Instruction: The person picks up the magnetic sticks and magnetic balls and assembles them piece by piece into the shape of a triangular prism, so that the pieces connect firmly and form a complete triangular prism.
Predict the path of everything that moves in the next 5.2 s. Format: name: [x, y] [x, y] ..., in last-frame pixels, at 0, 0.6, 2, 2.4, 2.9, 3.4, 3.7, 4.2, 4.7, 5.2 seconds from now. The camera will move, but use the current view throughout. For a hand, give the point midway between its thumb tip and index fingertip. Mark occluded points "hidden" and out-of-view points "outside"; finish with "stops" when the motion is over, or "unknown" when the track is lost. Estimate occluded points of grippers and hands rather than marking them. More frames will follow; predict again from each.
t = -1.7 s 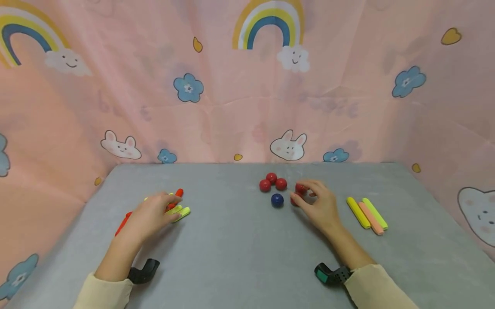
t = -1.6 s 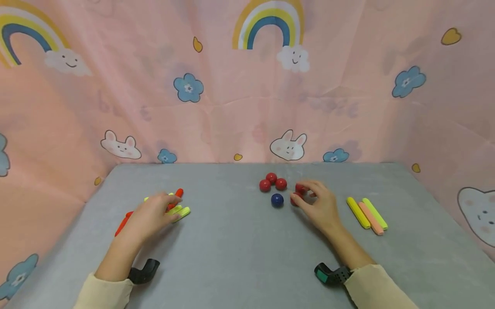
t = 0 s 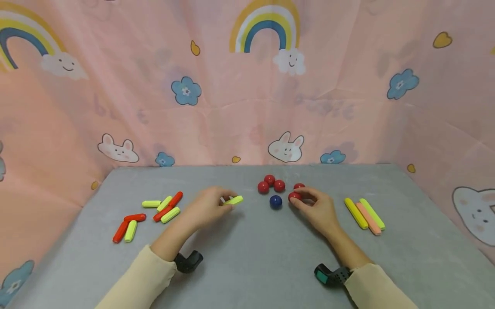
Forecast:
short yellow-green magnetic stick: [234, 201] [262, 195] [267, 208] [267, 209] [269, 209] [276, 202] [282, 193] [291, 185] [289, 188] [284, 192]
red magnetic ball: [295, 198] [294, 197] [283, 201] [284, 209] [285, 214] [291, 211] [295, 207] [302, 202] [300, 203] [298, 205]
blue magnetic ball: [275, 202] [275, 202] [275, 202] [275, 202] [275, 202] [275, 202] [275, 202] [277, 202] [272, 201] [268, 193]
left hand: [243, 202] [273, 198] [278, 209] [277, 210] [277, 206] [275, 201] [278, 199] [288, 201] [281, 198] [274, 189]
right hand: [298, 196] [301, 193] [290, 198] [286, 201] [282, 210] [287, 204] [294, 196] [302, 188] [301, 189] [297, 193]

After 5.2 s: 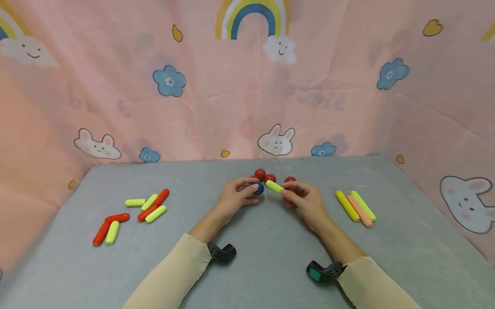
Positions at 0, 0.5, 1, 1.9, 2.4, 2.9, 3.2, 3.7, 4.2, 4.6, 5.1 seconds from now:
short yellow-green magnetic stick: [275, 187] [273, 189] [272, 192] [275, 195] [275, 196] [275, 196] [275, 198] [275, 201] [277, 196] [281, 195] [282, 195]
red magnetic ball: [289, 200] [289, 202] [289, 201] [291, 201] [291, 200] [291, 201] [291, 201] [290, 207] [289, 213] stops
blue magnetic ball: [258, 188] [258, 187] [257, 186] [259, 189] [258, 191] [258, 193] [258, 193] [261, 193] [267, 185] [272, 181] [273, 179]
left hand: [265, 184] [264, 182] [262, 182] [266, 187] [269, 190] [269, 190] [270, 193] [271, 193] [258, 182] [250, 188] [193, 193]
right hand: [288, 187] [286, 190] [285, 191] [281, 195] [280, 196] [280, 197] [279, 198] [278, 200] [281, 195] [285, 192] [285, 190]

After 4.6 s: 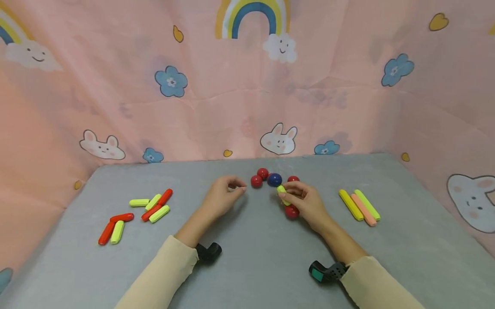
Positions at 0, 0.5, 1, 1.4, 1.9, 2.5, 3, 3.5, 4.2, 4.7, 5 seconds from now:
short yellow-green magnetic stick: [159, 214] [159, 214] [159, 214] [162, 212] [165, 213] [183, 201] [239, 186] [259, 197] [262, 199] [263, 203] [265, 204]
left hand: [253, 187] [195, 193] [176, 209] [173, 213] [176, 214] [194, 201] [250, 188] [268, 195] [271, 197] [274, 199] [275, 201]

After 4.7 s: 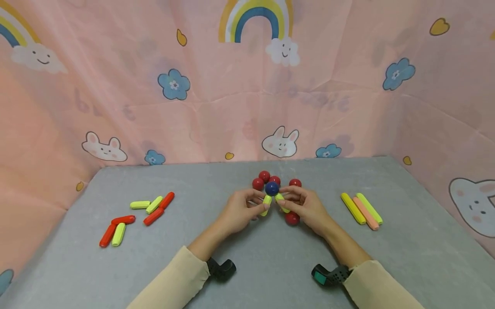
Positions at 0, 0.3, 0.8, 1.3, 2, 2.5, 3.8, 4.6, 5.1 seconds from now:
short yellow-green magnetic stick: [282, 203] [284, 205] [289, 214] [292, 215] [293, 209] [293, 210] [290, 216] [283, 225] [283, 223]
red magnetic ball: [292, 218] [293, 221] [297, 230] [297, 231] [293, 227] [289, 227] [280, 231] [266, 232] [266, 230]
blue magnetic ball: [271, 189] [273, 190] [279, 195] [285, 194] [294, 189] [297, 191] [299, 199] [298, 220] [298, 219]
short yellow-green magnetic stick: [265, 205] [267, 206] [271, 211] [273, 208] [278, 198] [280, 195] [279, 198] [286, 205] [287, 204]
red magnetic ball: [258, 184] [258, 184] [258, 184] [258, 184] [258, 184] [255, 186] [264, 195] [274, 191] [276, 190]
left hand: [275, 202] [277, 203] [279, 210] [278, 207] [259, 186] [266, 186] [274, 195] [274, 190] [225, 187]
right hand: [286, 197] [284, 193] [282, 195] [286, 194] [293, 187] [295, 188] [290, 193] stops

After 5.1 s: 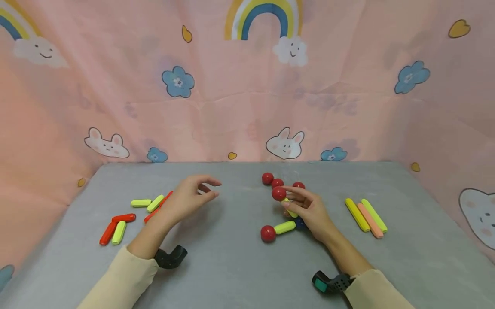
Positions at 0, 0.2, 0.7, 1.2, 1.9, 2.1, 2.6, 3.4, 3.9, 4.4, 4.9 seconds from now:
short yellow-green magnetic stick: [285, 227] [285, 228] [286, 227] [285, 227] [285, 227] [285, 226] [285, 224] [286, 223] [284, 222] [284, 222] [276, 220]
red magnetic ball: [268, 233] [268, 234] [269, 233] [268, 234] [268, 233] [268, 233] [268, 229] [269, 229] [267, 227] [266, 226] [258, 222]
short red magnetic stick: [150, 216] [150, 216] [150, 216] [157, 213] [165, 209] [182, 208] [249, 209] [273, 210] [272, 208] [272, 208] [266, 204]
left hand: [227, 189] [193, 187] [165, 200] [171, 212] [179, 210] [195, 205] [260, 201] [283, 207] [284, 207] [283, 207] [275, 203]

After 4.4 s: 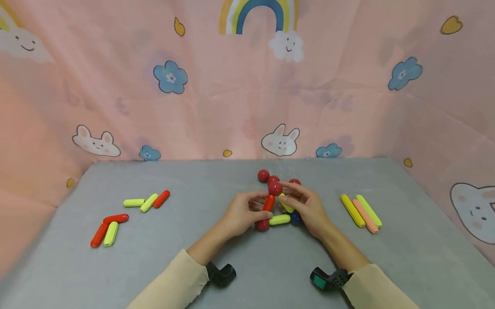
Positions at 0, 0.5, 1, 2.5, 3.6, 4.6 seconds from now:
short yellow-green magnetic stick: [280, 220] [272, 217] [256, 216] [246, 216] stops
red magnetic ball: [262, 224] [254, 220] [239, 219] [228, 215] stops
blue magnetic ball: [295, 219] [289, 218] [273, 215] [264, 217] stops
short yellow-green magnetic stick: [286, 203] [279, 202] [263, 201] [255, 203] stops
red magnetic ball: [275, 188] [270, 186] [253, 186] [248, 190] stops
short red magnetic stick: [268, 206] [262, 202] [246, 201] [239, 202] stops
short red magnetic stick: [162, 199] [162, 199] [162, 199] hidden [182, 189] [245, 176]
left hand: [279, 204] [271, 200] [255, 198] [202, 191] [195, 188] [255, 175]
right hand: [287, 190] [285, 192] [274, 207] [266, 214] stops

